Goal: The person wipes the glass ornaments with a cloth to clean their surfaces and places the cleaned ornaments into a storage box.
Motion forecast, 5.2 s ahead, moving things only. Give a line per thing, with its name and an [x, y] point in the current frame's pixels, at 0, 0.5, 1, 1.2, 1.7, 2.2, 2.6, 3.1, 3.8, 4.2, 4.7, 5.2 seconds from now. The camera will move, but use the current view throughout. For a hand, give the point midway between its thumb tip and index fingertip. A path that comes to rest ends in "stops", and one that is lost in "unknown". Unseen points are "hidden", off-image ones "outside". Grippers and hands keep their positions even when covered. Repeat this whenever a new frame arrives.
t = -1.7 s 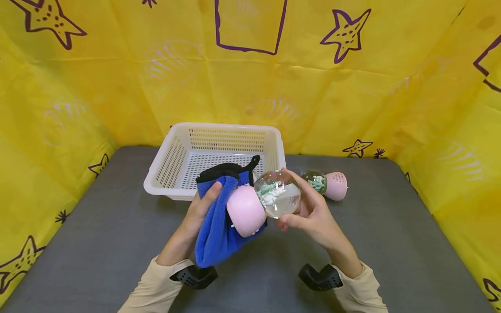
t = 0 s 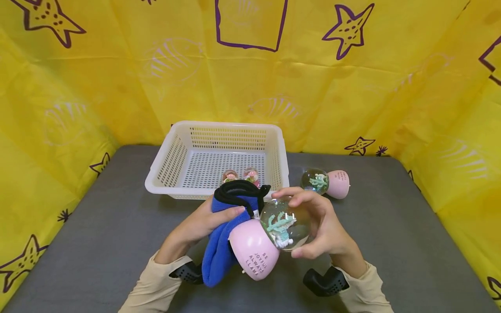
blue cloth with black trim: [226, 228] [229, 235] [228, 218] [228, 211] [232, 220] [236, 201] [224, 204] [225, 217] [233, 204] [222, 197] [187, 177] [177, 177]
large snow globe with pink base: [269, 237] [288, 222] [279, 214] [277, 219] [286, 202] [285, 204] [276, 213] [275, 220] [285, 212] [282, 212] [288, 174] [260, 143]
right hand: [287, 230] [306, 214] [281, 211] [275, 217] [283, 203] [280, 205] [272, 214] [274, 218] [279, 213] [279, 213] [291, 179] [270, 146]

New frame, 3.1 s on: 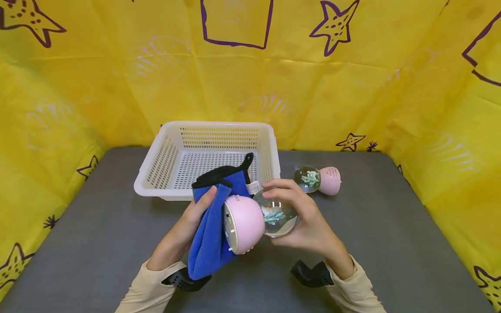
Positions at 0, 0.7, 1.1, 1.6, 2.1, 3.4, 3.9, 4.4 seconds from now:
blue cloth with black trim: [214, 217] [222, 204] [210, 197] [174, 178] [163, 178] [168, 182] stops
large snow globe with pink base: [261, 218] [270, 210] [266, 210] [276, 172] [252, 142] [234, 142] [231, 154] [229, 155]
left hand: [220, 191] [219, 189] [198, 184] [152, 161] [150, 161] [159, 165] [158, 167] [163, 169]
right hand: [265, 216] [269, 212] [269, 211] [281, 177] [260, 144] [236, 138] [234, 148] [231, 150]

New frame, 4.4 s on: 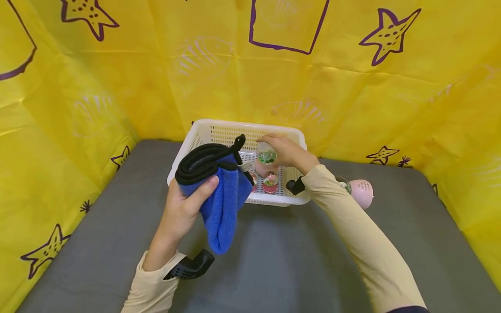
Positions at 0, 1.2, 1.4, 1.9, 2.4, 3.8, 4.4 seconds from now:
blue cloth with black trim: [218, 186] [222, 190] [222, 190] [227, 191] [235, 195] [239, 197] [246, 198]
large snow globe with pink base: [349, 191] [349, 191] [349, 191] [349, 191] [347, 191] [354, 181] [308, 204]
left hand: [213, 173] [216, 174] [217, 175] [223, 178] [231, 181] [238, 184] [245, 184]
right hand: [264, 153] [307, 169] [319, 175] [342, 189] [353, 190] [361, 185] [316, 204]

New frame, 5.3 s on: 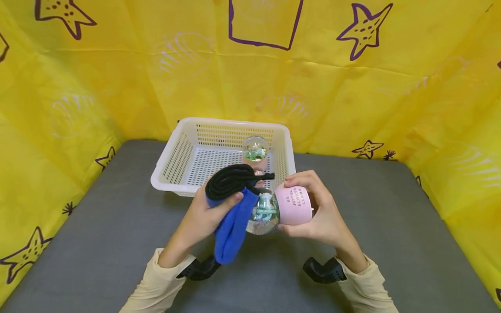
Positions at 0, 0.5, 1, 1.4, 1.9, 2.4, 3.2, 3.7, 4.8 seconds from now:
blue cloth with black trim: [234, 206] [232, 211] [238, 214] [242, 216] [234, 213] [242, 212] [241, 216] hidden [246, 228]
large snow globe with pink base: [276, 209] [276, 212] [276, 209] [268, 215] [272, 217] [288, 208] [283, 211] [289, 210] [292, 206]
left hand: [241, 186] [240, 194] [248, 202] [255, 205] [244, 193] [251, 201] [249, 194] unknown
right hand: [280, 208] [280, 211] [277, 210] [270, 215] [277, 221] [292, 211] [288, 216] [295, 214] [299, 210]

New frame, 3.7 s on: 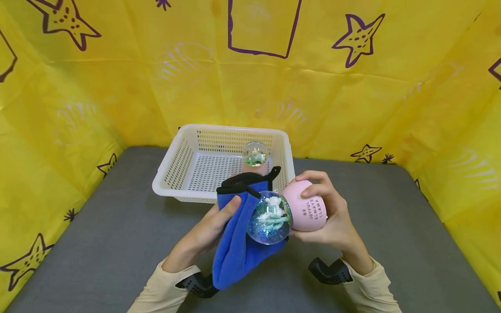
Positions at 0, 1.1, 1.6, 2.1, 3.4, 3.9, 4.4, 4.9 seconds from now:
blue cloth with black trim: hidden [246, 231] [241, 215] hidden [244, 219] [240, 210] [243, 206] [255, 204]
large snow globe with pink base: [287, 212] [290, 208] [289, 201] [281, 218] [289, 208] [283, 194] [284, 197] [279, 199]
right hand: [293, 216] [297, 212] [295, 206] [288, 219] [288, 205] [293, 194] [294, 192] [282, 197]

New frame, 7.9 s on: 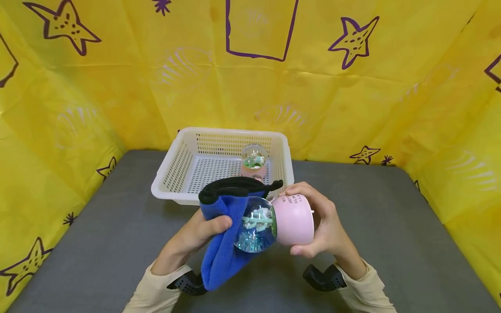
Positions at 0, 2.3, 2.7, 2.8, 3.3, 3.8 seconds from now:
blue cloth with black trim: [227, 228] hidden [238, 235] [243, 225] [241, 208] [239, 221]
large snow globe with pink base: [272, 223] [278, 233] [279, 206] [279, 200] [276, 199] [273, 213]
right hand: [286, 221] [293, 236] [293, 206] [294, 201] [287, 200] [285, 213]

